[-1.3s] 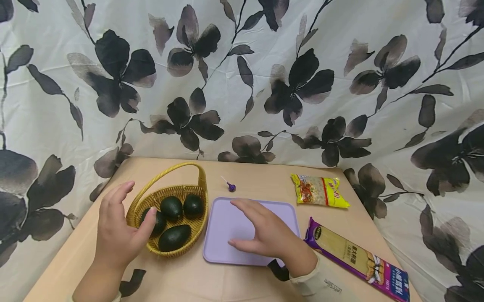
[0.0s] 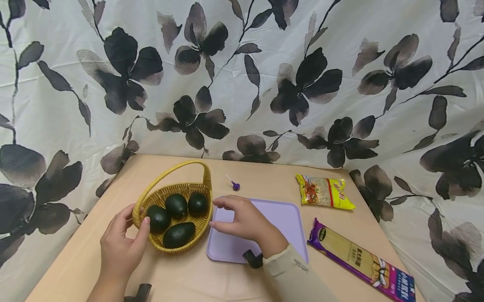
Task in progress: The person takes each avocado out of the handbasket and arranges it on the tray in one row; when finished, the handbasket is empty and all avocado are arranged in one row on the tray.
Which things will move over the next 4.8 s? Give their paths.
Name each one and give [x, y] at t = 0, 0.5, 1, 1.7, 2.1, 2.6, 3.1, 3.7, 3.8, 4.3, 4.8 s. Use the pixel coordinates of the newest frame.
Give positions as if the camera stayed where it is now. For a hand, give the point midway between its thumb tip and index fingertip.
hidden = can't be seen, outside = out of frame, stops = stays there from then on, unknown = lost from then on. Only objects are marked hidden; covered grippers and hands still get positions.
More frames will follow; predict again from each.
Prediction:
dark green avocado: [176, 206] [176, 206] [176, 206] [176, 206] [176, 206] [172, 204] [169, 204] [171, 202] [171, 202] [171, 194] [176, 190]
left hand: [139, 212] [137, 218] [138, 219] [139, 221] [138, 221] [139, 222] [139, 221] [139, 222] [138, 222] [139, 219] [137, 216]
right hand: [209, 216] [196, 209] [185, 200] [170, 196] [168, 200] [166, 204] [164, 206] [166, 204] [166, 203] [166, 195] [170, 189]

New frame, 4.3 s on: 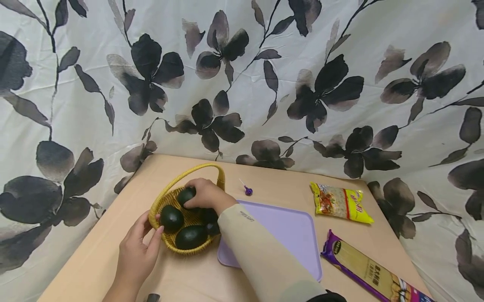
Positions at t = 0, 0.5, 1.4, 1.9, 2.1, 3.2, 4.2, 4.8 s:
dark green avocado: [188, 198] [192, 194] [196, 198] [208, 196] [213, 197] [233, 219] [228, 228] [227, 229]
right hand: [181, 197] [186, 192] [191, 195] [204, 195] [209, 196] [229, 217] [223, 223] [224, 221]

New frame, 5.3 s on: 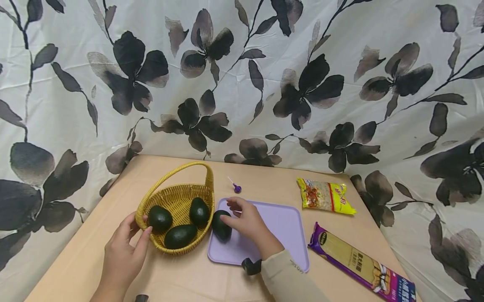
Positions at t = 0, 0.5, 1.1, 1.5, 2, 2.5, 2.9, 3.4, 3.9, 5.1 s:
dark green avocado: [199, 212] [199, 212] [199, 212] [199, 212] [198, 214] [196, 215] [194, 217] [192, 214] [191, 207] [205, 201]
right hand: [221, 209] [209, 200] [194, 198] [187, 202] [183, 203] [184, 209] [182, 216] [182, 213] [178, 205] [195, 194]

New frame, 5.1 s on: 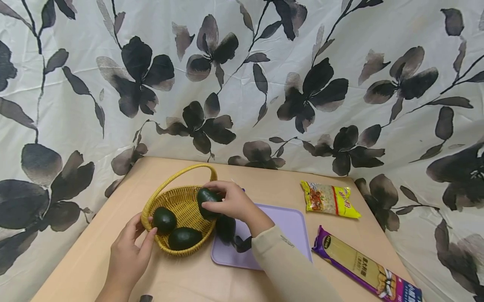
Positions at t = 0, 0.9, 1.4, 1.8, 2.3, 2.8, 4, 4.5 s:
dark green avocado: [209, 204] [234, 206] [244, 214] [248, 219] [248, 227] stops
right hand: [199, 197] [227, 197] [237, 205] [241, 209] [242, 218] [241, 222] [243, 215] [222, 208]

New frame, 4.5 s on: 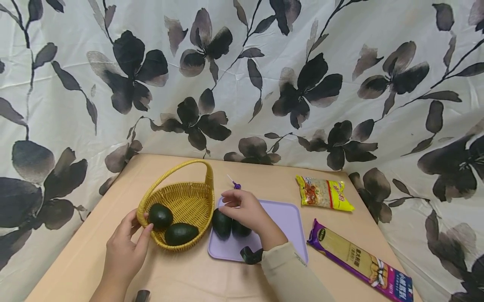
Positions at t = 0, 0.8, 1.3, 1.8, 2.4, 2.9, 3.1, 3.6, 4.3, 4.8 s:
dark green avocado: [181, 234] [181, 234] [181, 234] [178, 234] [175, 228] [179, 217] [180, 214] [185, 212] [201, 210] [222, 211]
right hand: [218, 203] [180, 216] [170, 228] [167, 232] [163, 225] [167, 216] [170, 212] [175, 208] [196, 206] [219, 205]

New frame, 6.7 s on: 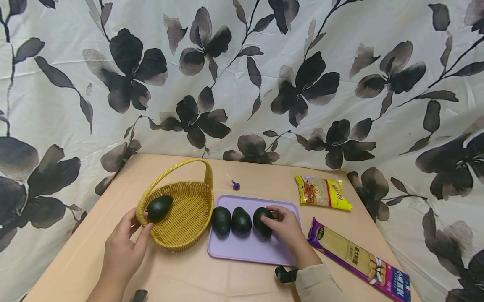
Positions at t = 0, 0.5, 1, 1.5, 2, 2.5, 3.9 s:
right hand: [262, 215] [260, 218] [260, 217] [263, 214] [257, 207] [236, 201] [172, 200]

